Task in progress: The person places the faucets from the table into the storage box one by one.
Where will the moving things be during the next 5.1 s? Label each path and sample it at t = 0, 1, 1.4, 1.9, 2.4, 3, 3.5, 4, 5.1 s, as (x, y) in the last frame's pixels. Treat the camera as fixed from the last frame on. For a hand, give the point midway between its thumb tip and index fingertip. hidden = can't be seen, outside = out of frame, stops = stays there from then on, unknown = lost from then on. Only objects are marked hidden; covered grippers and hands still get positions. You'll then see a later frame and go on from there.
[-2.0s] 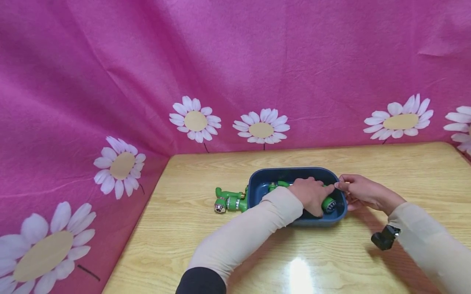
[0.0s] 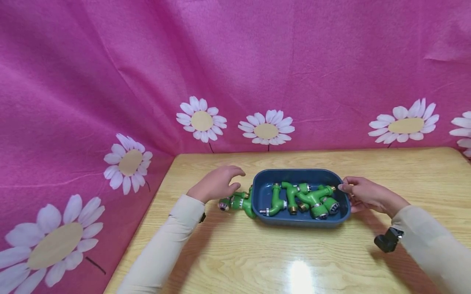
green faucet: (230, 199) (233, 198) (224, 198) (220, 198) (222, 200) (224, 199) (223, 199) (221, 198) (222, 186)
left hand: (245, 179) (234, 198) (228, 200) (227, 198) (230, 197) (230, 196) (230, 195) (228, 192) (233, 180)

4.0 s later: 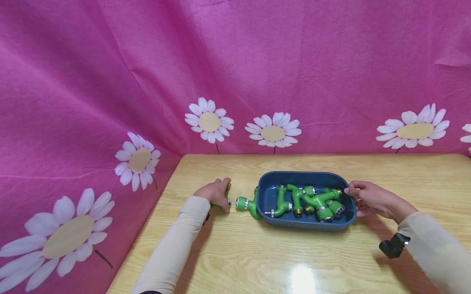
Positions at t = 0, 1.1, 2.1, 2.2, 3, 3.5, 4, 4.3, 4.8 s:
green faucet: (227, 197) (230, 183) (243, 181) (245, 180) (260, 181) (267, 187) (278, 188) (284, 190) (288, 193)
left hand: (233, 193) (239, 180) (251, 177) (254, 177) (269, 178) (276, 182) (286, 183) (292, 184) (295, 186)

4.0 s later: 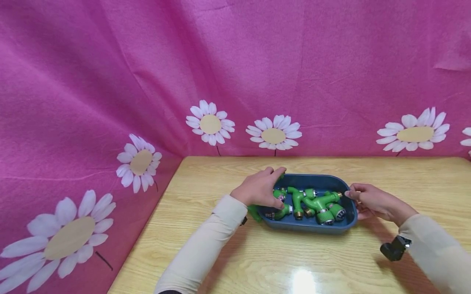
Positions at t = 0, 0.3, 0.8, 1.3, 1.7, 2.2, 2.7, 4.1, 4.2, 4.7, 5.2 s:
green faucet: (278, 190) (284, 192) (288, 195) (294, 200) (290, 207) (286, 210) stops
left hand: (286, 186) (292, 186) (295, 188) (299, 192) (301, 196) (301, 198) (302, 199) (296, 190) (293, 184) (268, 178) (256, 186)

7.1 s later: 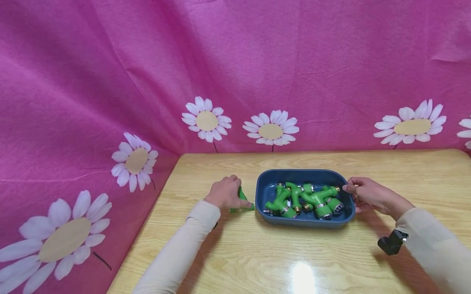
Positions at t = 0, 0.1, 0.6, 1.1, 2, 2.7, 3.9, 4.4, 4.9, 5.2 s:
green faucet: (242, 200) (242, 200) (241, 200) (239, 201) (238, 195) (239, 193) (240, 187) (247, 182) (262, 177) (273, 177)
left hand: (248, 196) (246, 195) (245, 191) (242, 200) (245, 195) (245, 195) (246, 188) (253, 182) (268, 176) (278, 175)

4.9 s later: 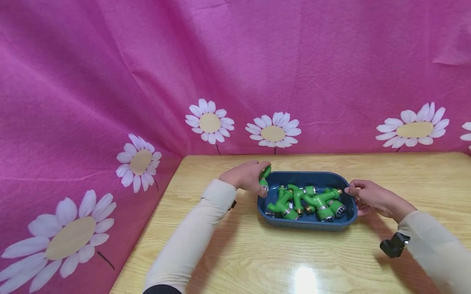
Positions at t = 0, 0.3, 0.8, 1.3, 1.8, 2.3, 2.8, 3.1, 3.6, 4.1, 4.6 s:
green faucet: (264, 179) (276, 178) (292, 183) (292, 186) (292, 187) (290, 186) (287, 187) (286, 188) (281, 189) stops
left hand: (270, 177) (281, 176) (296, 182) (297, 185) (297, 185) (296, 185) (291, 184) (290, 184) (277, 170) (262, 182) (255, 183)

